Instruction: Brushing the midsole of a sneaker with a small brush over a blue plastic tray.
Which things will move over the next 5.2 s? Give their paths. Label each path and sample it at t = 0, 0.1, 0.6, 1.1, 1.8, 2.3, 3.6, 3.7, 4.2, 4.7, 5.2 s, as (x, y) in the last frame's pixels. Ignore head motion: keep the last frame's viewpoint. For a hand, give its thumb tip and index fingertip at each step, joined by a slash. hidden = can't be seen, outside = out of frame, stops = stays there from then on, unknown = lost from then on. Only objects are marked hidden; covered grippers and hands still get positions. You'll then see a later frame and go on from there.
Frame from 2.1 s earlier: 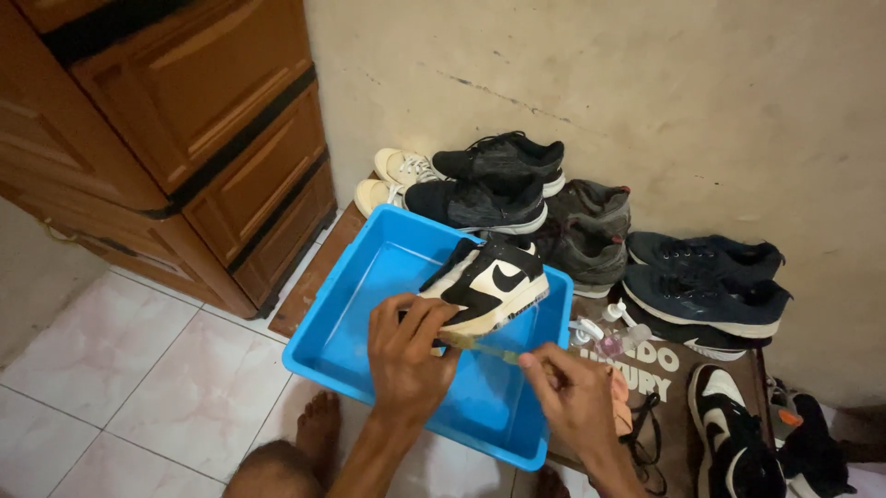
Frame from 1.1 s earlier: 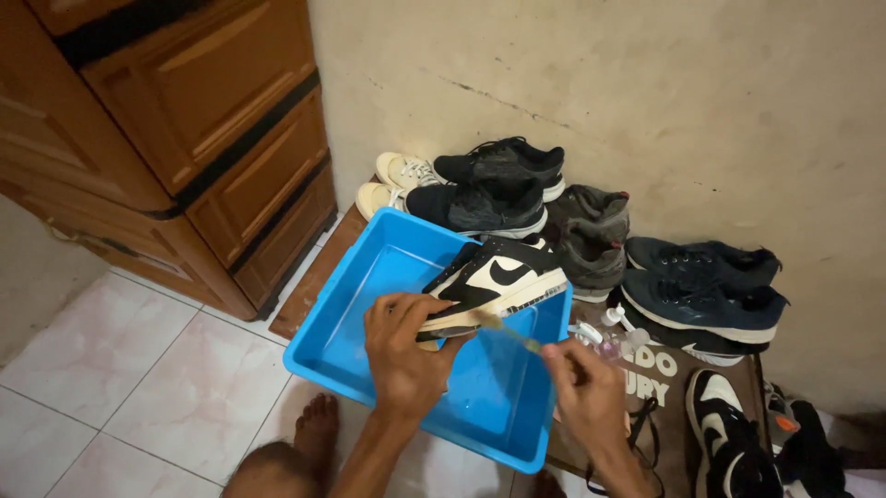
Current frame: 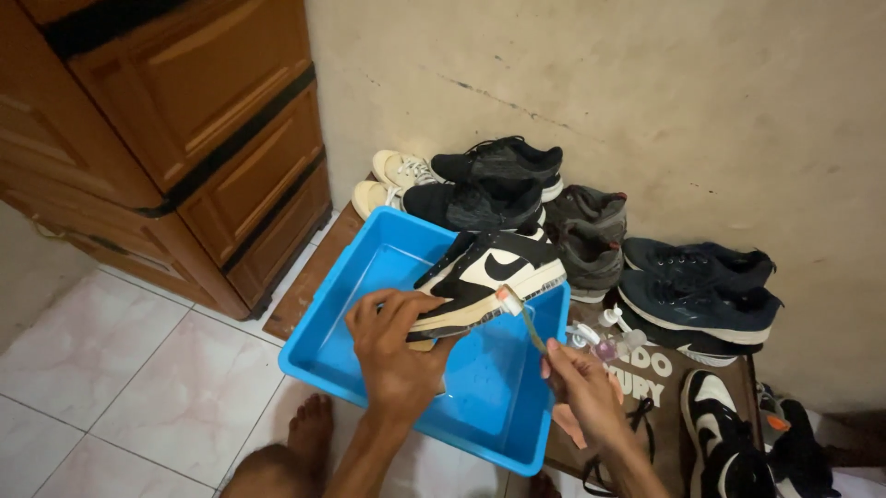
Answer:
right hand: (555, 344)/(546, 380) (560, 340)/(552, 376) (570, 349)/(565, 349) (568, 352)/(559, 359) (563, 353)/(550, 368) (561, 345)/(550, 353) (545, 357)/(534, 378) (547, 357)/(541, 366) (567, 357)/(562, 366) (555, 350)/(545, 376) (553, 353)/(548, 362)

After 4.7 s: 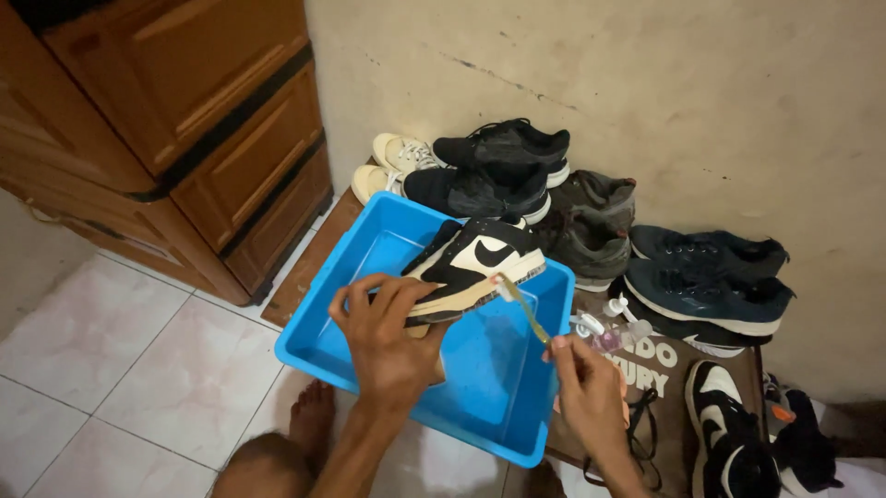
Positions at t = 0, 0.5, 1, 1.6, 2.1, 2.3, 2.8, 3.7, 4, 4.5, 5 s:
yellow-green toothbrush: (529, 313) (529, 310) (523, 311) (492, 332) (483, 340) (537, 308) (539, 309) (540, 314) (537, 308) (523, 315) (524, 327)
right hand: (557, 341)/(547, 366) (556, 343)/(550, 352) (547, 343)/(536, 364) (526, 357)/(521, 370) (519, 364)/(513, 372) (562, 340)/(550, 354) (562, 341)/(556, 352) (566, 342)/(558, 354) (563, 338)/(555, 354) (552, 339)/(542, 347) (556, 343)/(542, 369)

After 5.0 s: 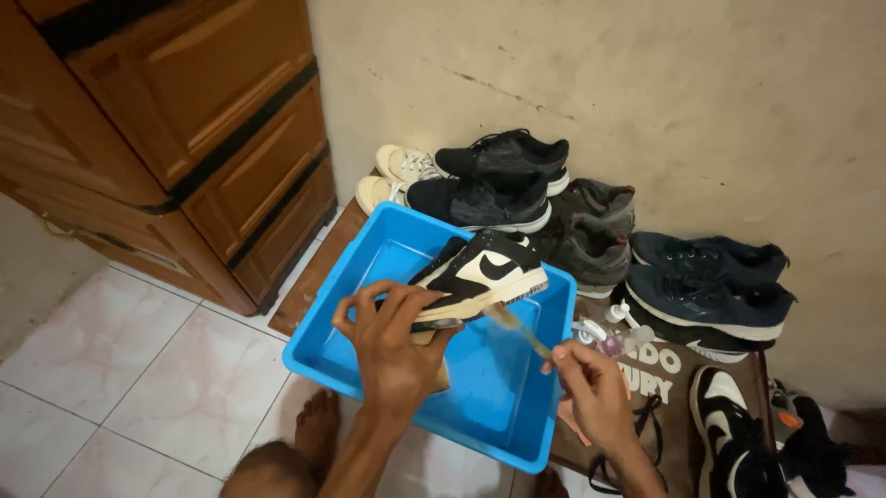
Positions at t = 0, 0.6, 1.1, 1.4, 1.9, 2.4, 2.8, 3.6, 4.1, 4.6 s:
yellow-green toothbrush: (527, 335) (534, 318) (510, 325) (500, 334) (495, 340) (496, 339) (523, 317) (567, 295) (509, 321) (483, 338)
left hand: (468, 332)/(446, 299) (461, 329)/(441, 296) (463, 330)/(445, 300) (454, 331)/(447, 303) (458, 332)/(445, 302) (458, 335)/(445, 304) (456, 334)/(436, 300) (451, 330)/(428, 300) (451, 330)/(431, 298) (450, 332)/(440, 299)
right hand: (559, 350)/(545, 375) (560, 342)/(552, 366) (540, 347)/(530, 373) (531, 358)/(524, 382) (527, 359)/(519, 377) (525, 358)/(514, 377) (550, 343)/(536, 365) (586, 322)/(572, 331) (534, 348)/(526, 374) (513, 364)/(506, 379)

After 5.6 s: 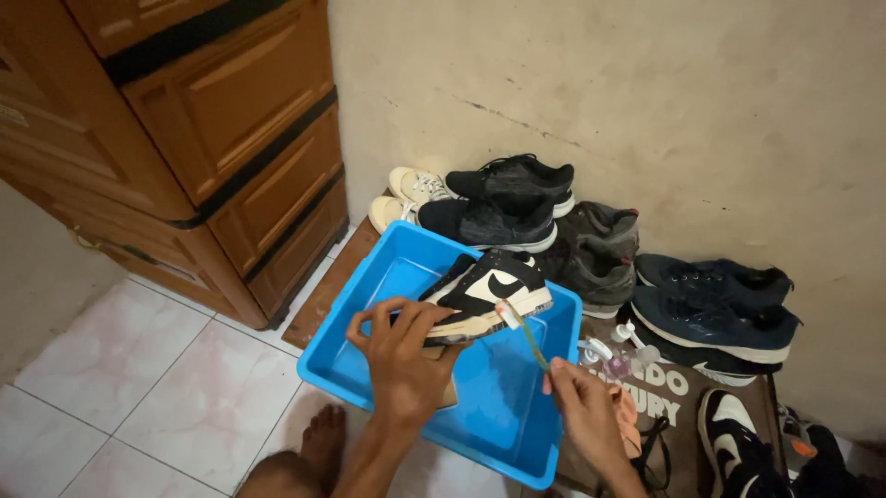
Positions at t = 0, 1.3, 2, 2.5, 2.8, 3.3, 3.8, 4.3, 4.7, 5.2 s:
yellow-green toothbrush: (530, 340) (486, 359) (532, 331) (593, 306) (589, 307) (571, 312) (590, 307) (583, 306) (568, 313) (559, 328)
left hand: (469, 346)/(453, 315) (450, 344)/(449, 312) (463, 343)/(441, 313) (465, 341)/(441, 312) stops
right hand: (556, 361)/(546, 398) (515, 383)/(511, 398) (556, 358)/(547, 376) (618, 337)/(604, 362) (612, 337)/(601, 358) (594, 342)/(590, 352) (611, 335)/(595, 364) (604, 336)/(592, 365) (589, 343)/(583, 361) (577, 357)/(567, 368)

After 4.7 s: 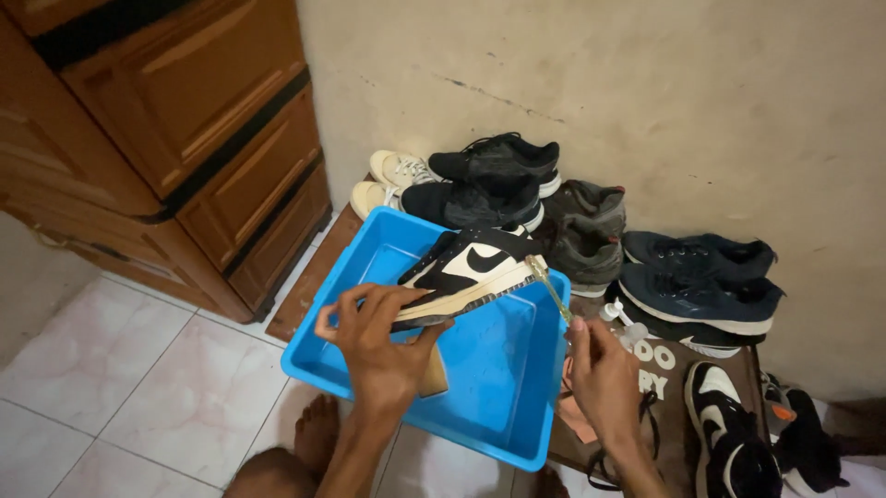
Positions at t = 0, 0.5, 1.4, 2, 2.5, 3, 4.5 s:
yellow-green toothbrush: (555, 295) (546, 311) (488, 336) (494, 337) (502, 325) (517, 311) (482, 340)
right hand: (576, 325)/(570, 342) (565, 339)/(555, 350) (516, 359)/(514, 374) (522, 346)/(518, 352) (524, 344)/(515, 383) (541, 337)/(531, 359) (515, 363)/(501, 376)

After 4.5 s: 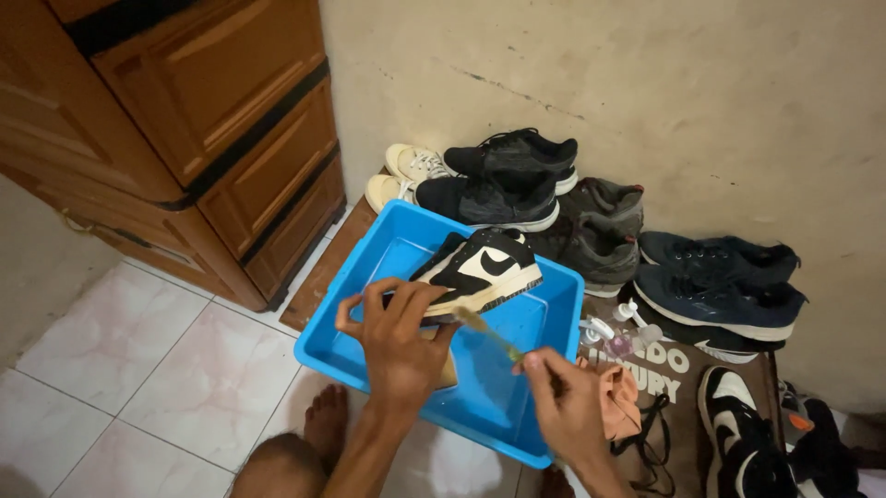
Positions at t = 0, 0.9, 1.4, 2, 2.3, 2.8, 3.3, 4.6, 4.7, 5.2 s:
yellow-green toothbrush: (494, 338) (516, 321) (580, 291) (565, 291) (538, 304) (484, 339) (490, 327) (511, 327) (511, 329) (524, 322)
right hand: (526, 361)/(512, 373) (542, 349)/(527, 373) (601, 320)/(585, 341) (584, 321)/(572, 342) (557, 332)/(549, 356) (511, 373)/(503, 389) (511, 354)/(500, 387) (534, 365)/(520, 363) (538, 365)/(524, 362) (549, 360)/(528, 369)

